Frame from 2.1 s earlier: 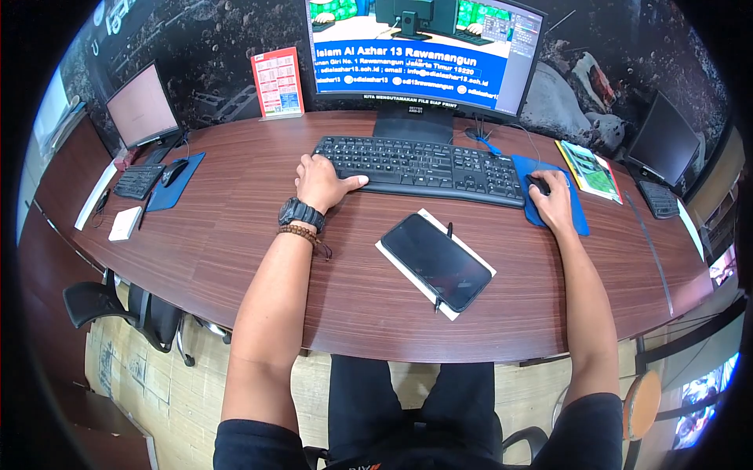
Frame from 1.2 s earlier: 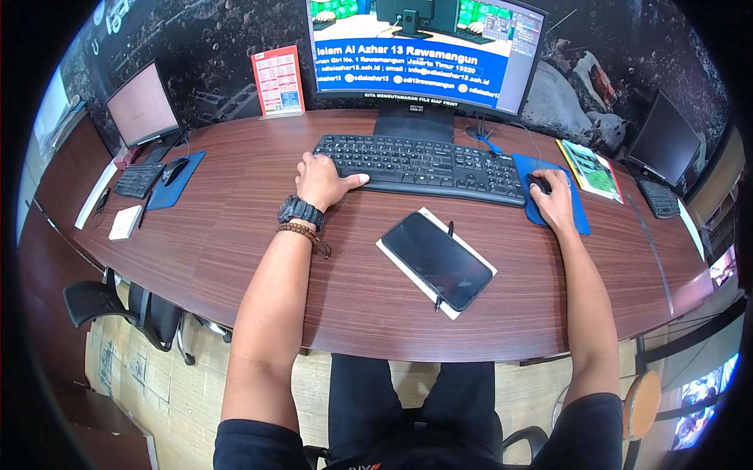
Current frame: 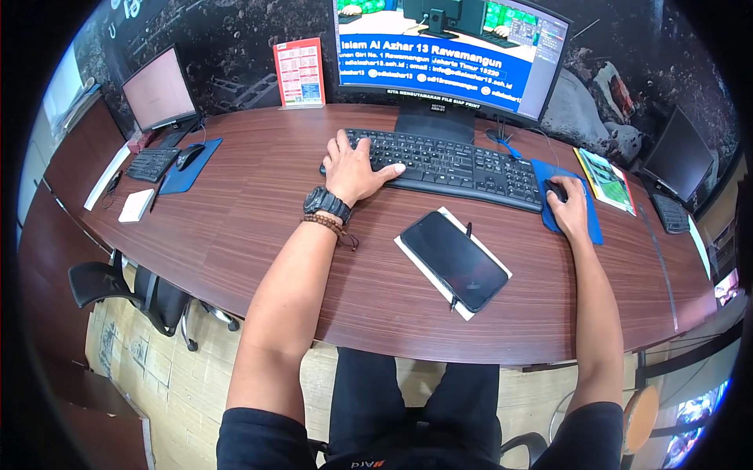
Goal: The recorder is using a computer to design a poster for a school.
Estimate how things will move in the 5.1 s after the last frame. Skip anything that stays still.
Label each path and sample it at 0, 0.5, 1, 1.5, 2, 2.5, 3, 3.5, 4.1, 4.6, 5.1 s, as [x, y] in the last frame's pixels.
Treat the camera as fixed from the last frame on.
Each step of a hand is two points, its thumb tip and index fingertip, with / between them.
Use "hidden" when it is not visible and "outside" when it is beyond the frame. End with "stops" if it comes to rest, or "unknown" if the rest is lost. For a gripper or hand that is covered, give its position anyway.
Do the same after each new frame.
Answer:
left hand: [401, 168]/[366, 143] [397, 168]/[366, 151] [409, 166]/[385, 148] [400, 162]/[370, 140] [414, 188]/[409, 163] [402, 165]/[377, 138] [398, 171]/[369, 151] [392, 165]/[379, 161] [391, 168]/[369, 147] [388, 173]/[357, 143] [387, 174]/[358, 144]
right hand: [552, 194]/[555, 182] [551, 193]/[554, 180] [551, 194]/[554, 182] [551, 195]/[554, 182] [551, 193]/[554, 180] [513, 185]/[509, 171] [494, 171]/[490, 165] [550, 189]/[554, 178] stops

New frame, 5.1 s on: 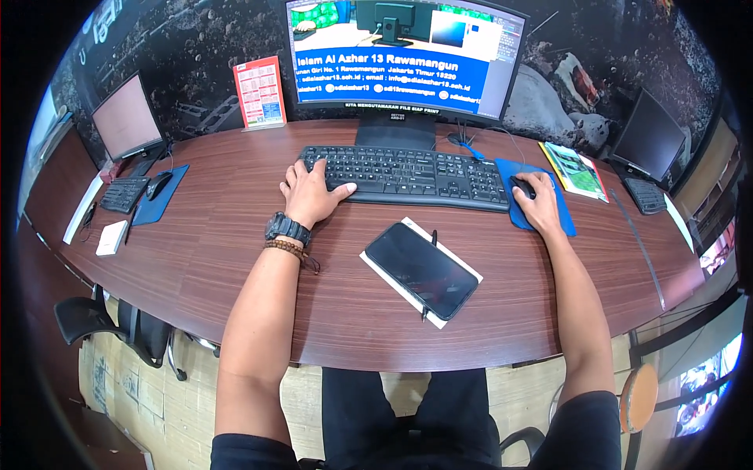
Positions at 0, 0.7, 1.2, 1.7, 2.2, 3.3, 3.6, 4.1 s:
left hand: [350, 189]/[320, 161] [353, 188]/[338, 169] [349, 183]/[323, 160] [350, 188]/[313, 160] [350, 189]/[302, 173] [346, 178]/[316, 172] stops
right hand: [518, 190]/[521, 176] [507, 191]/[517, 167] [518, 190]/[521, 177] [520, 192]/[521, 179] [520, 192]/[522, 178] [518, 190]/[521, 176] [488, 191]/[484, 174] [485, 189]/[481, 175]

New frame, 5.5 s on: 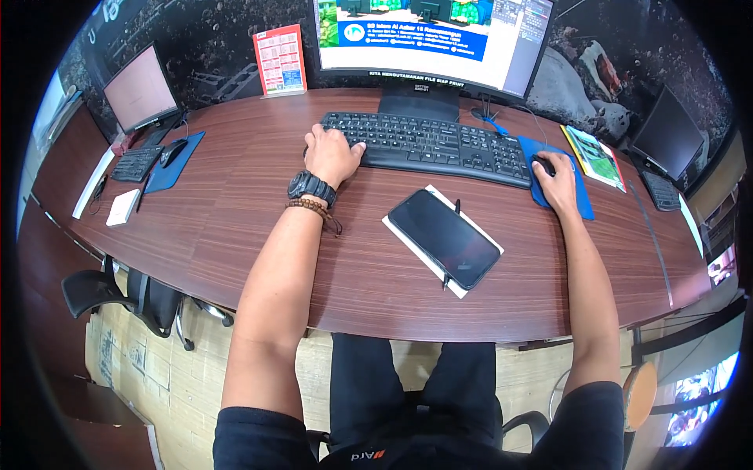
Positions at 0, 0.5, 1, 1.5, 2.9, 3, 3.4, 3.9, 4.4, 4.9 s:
left hand: [361, 147]/[336, 146] [361, 141]/[337, 123] [338, 146]/[340, 130] [344, 151]/[364, 133] [367, 143]/[343, 135] [374, 148]/[342, 127] [360, 148]/[336, 131] [357, 149]/[329, 146] stops
right hand: [538, 165]/[542, 155] [538, 164]/[542, 155] [466, 156]/[461, 148] [422, 146]/[416, 134] [534, 163]/[540, 153] stops

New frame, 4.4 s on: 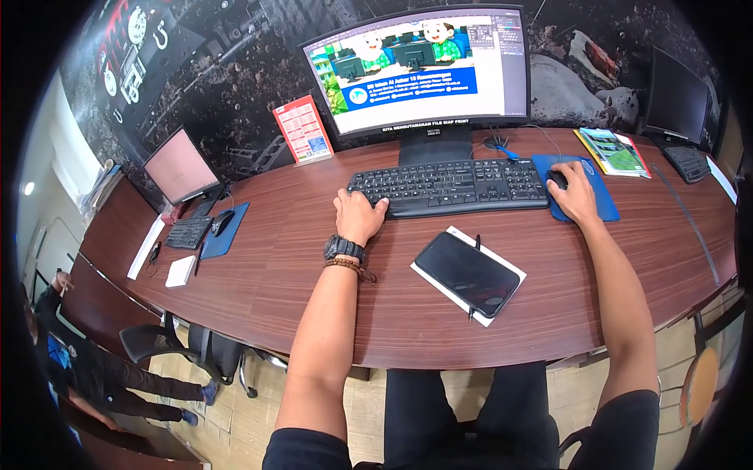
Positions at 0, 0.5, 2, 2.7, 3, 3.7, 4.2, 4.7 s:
left hand: [385, 204]/[360, 205] [385, 203]/[360, 204] [384, 203]/[358, 193] [386, 202]/[361, 199] [387, 202]/[362, 202] [391, 191]/[369, 189] stops

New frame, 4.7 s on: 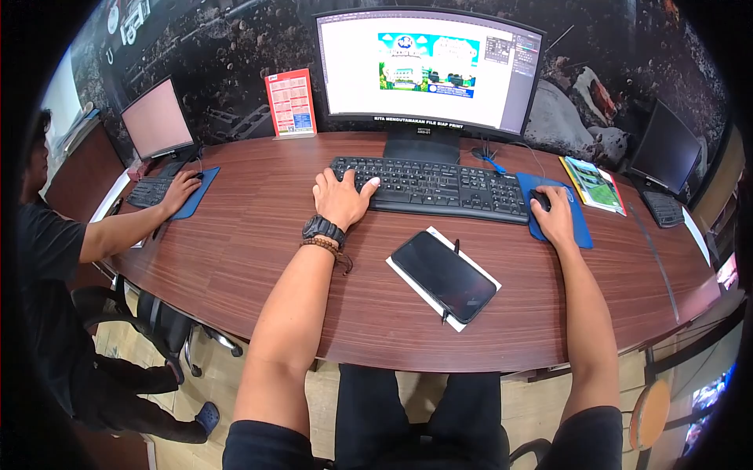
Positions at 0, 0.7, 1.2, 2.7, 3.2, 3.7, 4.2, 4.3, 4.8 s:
left hand: [375, 181]/[349, 173] [377, 181]/[350, 172] [382, 198]/[360, 177] unknown

